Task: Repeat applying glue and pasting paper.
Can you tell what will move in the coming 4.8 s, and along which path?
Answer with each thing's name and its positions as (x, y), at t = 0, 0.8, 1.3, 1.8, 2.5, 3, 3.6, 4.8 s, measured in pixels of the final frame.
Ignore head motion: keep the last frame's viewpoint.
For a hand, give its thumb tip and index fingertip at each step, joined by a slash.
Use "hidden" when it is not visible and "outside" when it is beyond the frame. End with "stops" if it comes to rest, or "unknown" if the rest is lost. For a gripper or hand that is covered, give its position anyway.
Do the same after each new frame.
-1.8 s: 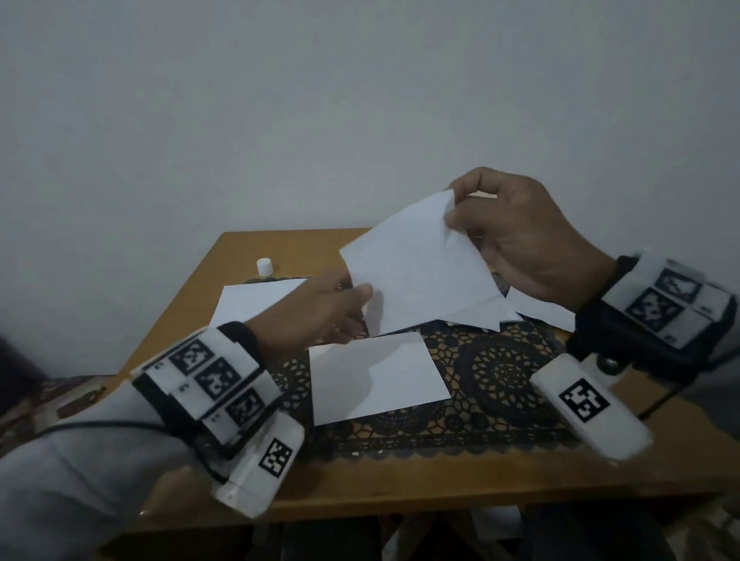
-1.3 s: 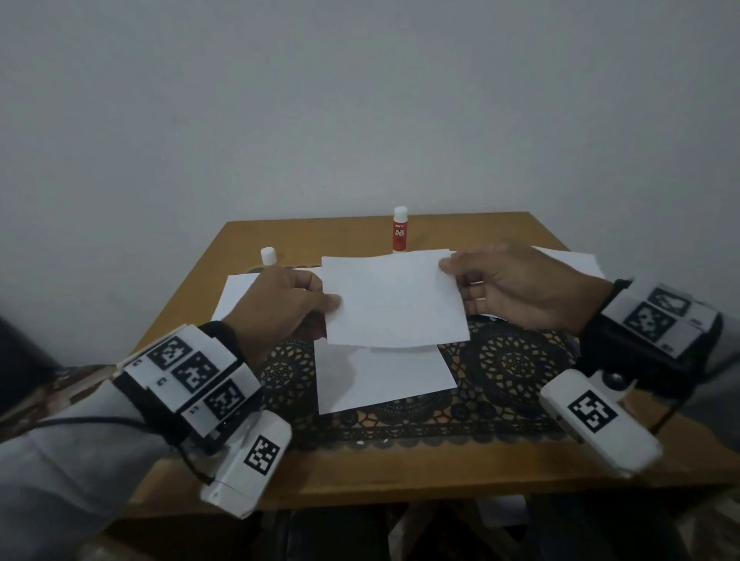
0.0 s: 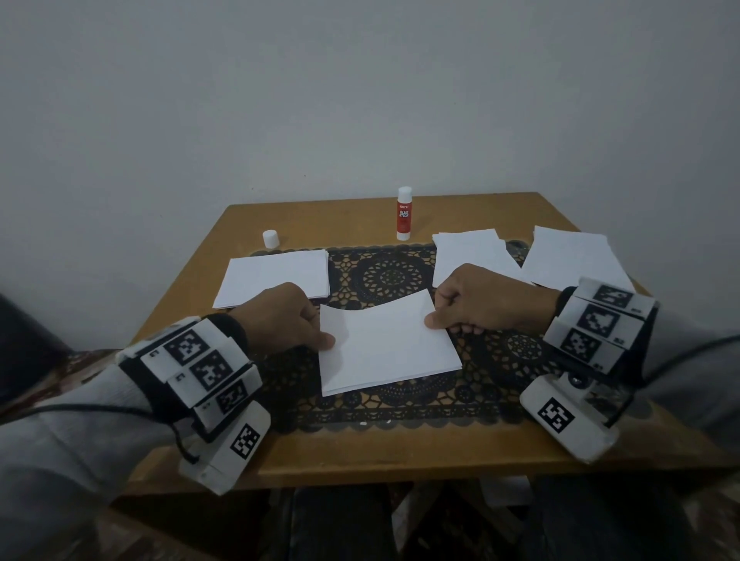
left hand: (334, 340)/(312, 347) (340, 341)/(322, 319) (343, 360)/(351, 315) (345, 357)/(353, 312) (345, 357)/(352, 313) (344, 360)/(350, 316) (343, 430)/(361, 354) (373, 371)/(355, 320)
right hand: (424, 319)/(446, 325) (420, 325)/(450, 321) (402, 423)/(402, 338) (394, 384)/(410, 312) (393, 401)/(400, 320) (351, 467)/(336, 366) (415, 355)/(409, 303) (411, 350)/(408, 298)

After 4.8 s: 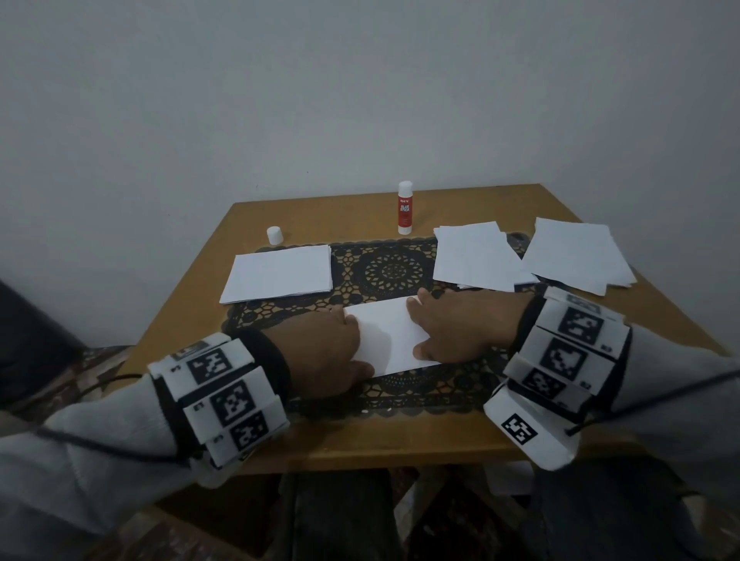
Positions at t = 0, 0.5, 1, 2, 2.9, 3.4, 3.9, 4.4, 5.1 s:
white paper sheet: (386, 335) (386, 338) (385, 338) (383, 334) (383, 333) (356, 299) (278, 255) (277, 271) (280, 272)
left hand: (374, 361)/(357, 313) (362, 340)/(348, 302) (348, 320)/(339, 305) (336, 298)/(339, 285) (337, 309)/(340, 287) (301, 288)/(303, 262) (236, 258)/(229, 237) (247, 281)/(246, 270) (248, 302)/(254, 277)
right hand: (412, 341)/(409, 291) (410, 344)/(416, 315) (410, 346)/(416, 317) (408, 345)/(411, 310) (409, 345)/(412, 310) (397, 301)/(413, 286) (322, 256)/(330, 266) (313, 270)/(331, 272) (311, 288)/(316, 267)

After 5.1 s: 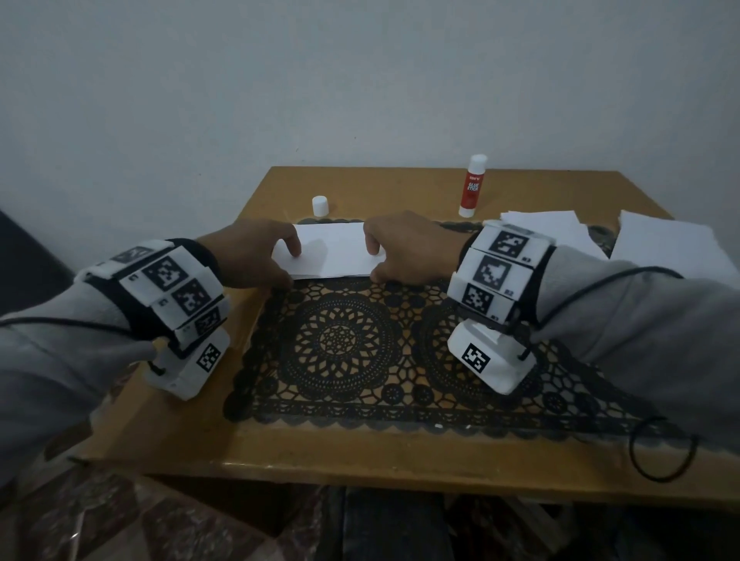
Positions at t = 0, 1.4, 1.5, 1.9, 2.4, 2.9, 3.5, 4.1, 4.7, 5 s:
red and white glue stick: (473, 186) (473, 186) (473, 186) (473, 186) (473, 186) (473, 186) (473, 186) (471, 182) (444, 257) (409, 273)
white paper sheet: (553, 228) (564, 245) (563, 243) (566, 244) (571, 240) (457, 324) (452, 335) stops
left hand: (294, 279)/(300, 252) (539, 283)/(548, 256) (539, 284)/(549, 259) (540, 277)/(548, 269) (533, 253)/(532, 261) (388, 284)/(405, 293) (399, 308)/(418, 307) (400, 314)/(404, 318) (434, 393)/(423, 347) (438, 386)/(422, 353)
right hand: (366, 270)/(371, 246) (593, 246)/(620, 258) (593, 244)/(620, 256) (602, 232)/(625, 245) (627, 203)/(631, 221) (601, 222)/(612, 235) (479, 203)/(494, 198) (455, 191)/(470, 193) (422, 266)/(442, 257) (391, 275)/(404, 270)

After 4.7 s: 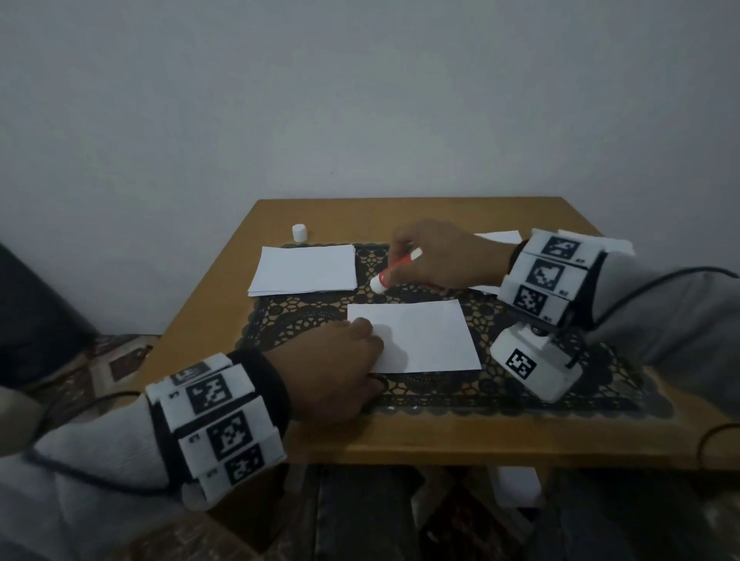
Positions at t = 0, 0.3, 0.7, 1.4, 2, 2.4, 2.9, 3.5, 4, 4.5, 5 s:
red and white glue stick: (395, 271) (369, 285) (370, 287) (429, 286) (461, 284) (465, 273) (461, 291) (473, 320) (495, 307) (500, 302) (485, 290)
left hand: (387, 382)/(382, 347) (390, 376)/(382, 352) (363, 350)/(386, 337) (369, 342)/(390, 335) (392, 346)/(414, 318) (393, 350)/(427, 313) (390, 350)/(426, 313) (394, 347)/(427, 310) (411, 342)/(420, 310) (410, 325)/(408, 299) (407, 305)/(415, 294)
right hand: (377, 279)/(395, 271) (354, 287)/(366, 283) (357, 288)/(370, 285) (415, 285)/(431, 285) (447, 282)/(462, 281) (450, 267)/(465, 267) (445, 287)/(461, 288) (452, 318)/(474, 320) (474, 301)/(492, 308) (477, 296)/(491, 303) (463, 285)/(479, 289)

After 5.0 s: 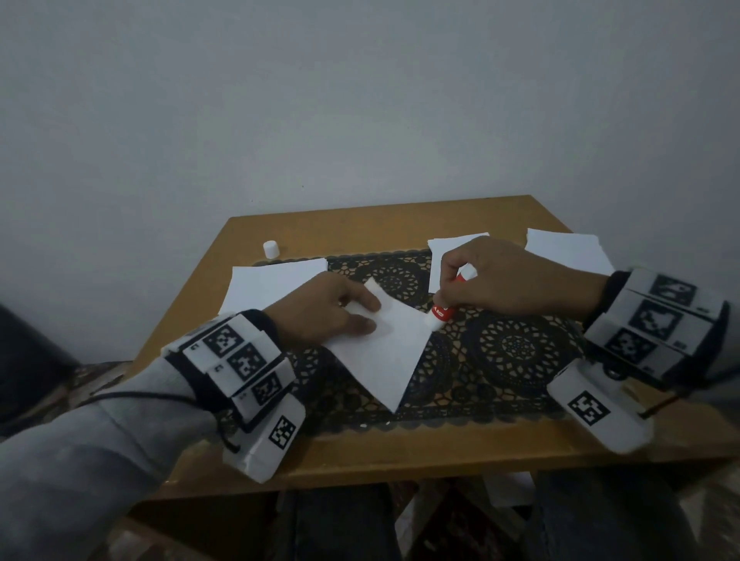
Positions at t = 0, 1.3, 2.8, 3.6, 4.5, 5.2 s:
red and white glue stick: (450, 298) (431, 365) (432, 336) (400, 218) (393, 223) (393, 223)
white paper sheet: (569, 252) (569, 252) (569, 252) (569, 252) (569, 252) (543, 268)
left hand: (375, 318)/(384, 306) (385, 300)/(403, 296) (357, 362)/(365, 322) (361, 354)/(367, 325) (357, 361)/(364, 326) (359, 360)/(365, 326)
right hand: (428, 294)/(445, 297) (406, 369)/(419, 372) (411, 336)/(427, 337) (388, 224)/(402, 217) (481, 238)/(481, 228) (536, 287)/(535, 268)

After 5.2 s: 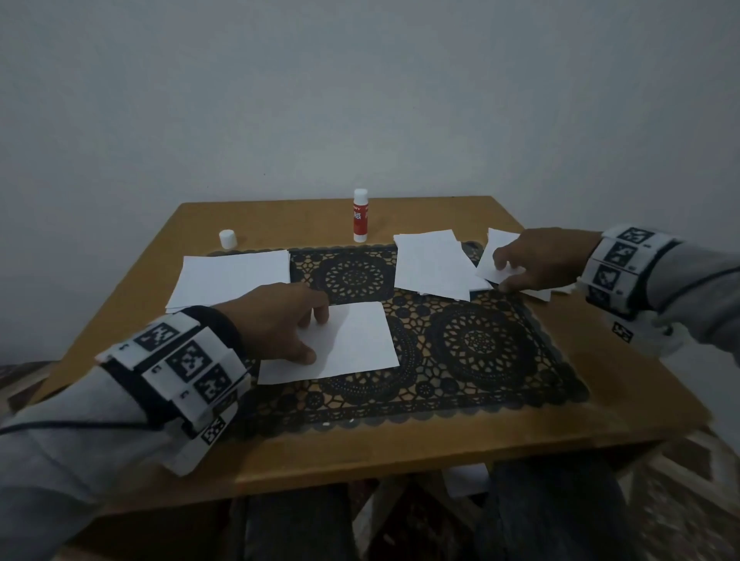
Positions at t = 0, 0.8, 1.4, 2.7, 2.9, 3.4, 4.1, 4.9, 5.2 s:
white paper sheet: (511, 261) (433, 222) (316, 295) (319, 340) (319, 341) (320, 341) (315, 342) (319, 342) (323, 343)
left hand: (322, 356)/(329, 321) (331, 330)/(327, 311) (270, 296)/(253, 317) (278, 346)/(246, 351) (279, 348)/(247, 353) (287, 349)/(277, 293) (286, 343)/(296, 296) (283, 344)/(293, 302) (283, 346)/(291, 304)
right hand: (496, 283)/(496, 265) (459, 205)/(478, 209) (373, 283)/(389, 294) (372, 319)/(393, 323) (373, 319)/(391, 323) (367, 324)/(384, 300) (328, 367)/(342, 303) (340, 380)/(344, 310) (357, 347)/(357, 293)

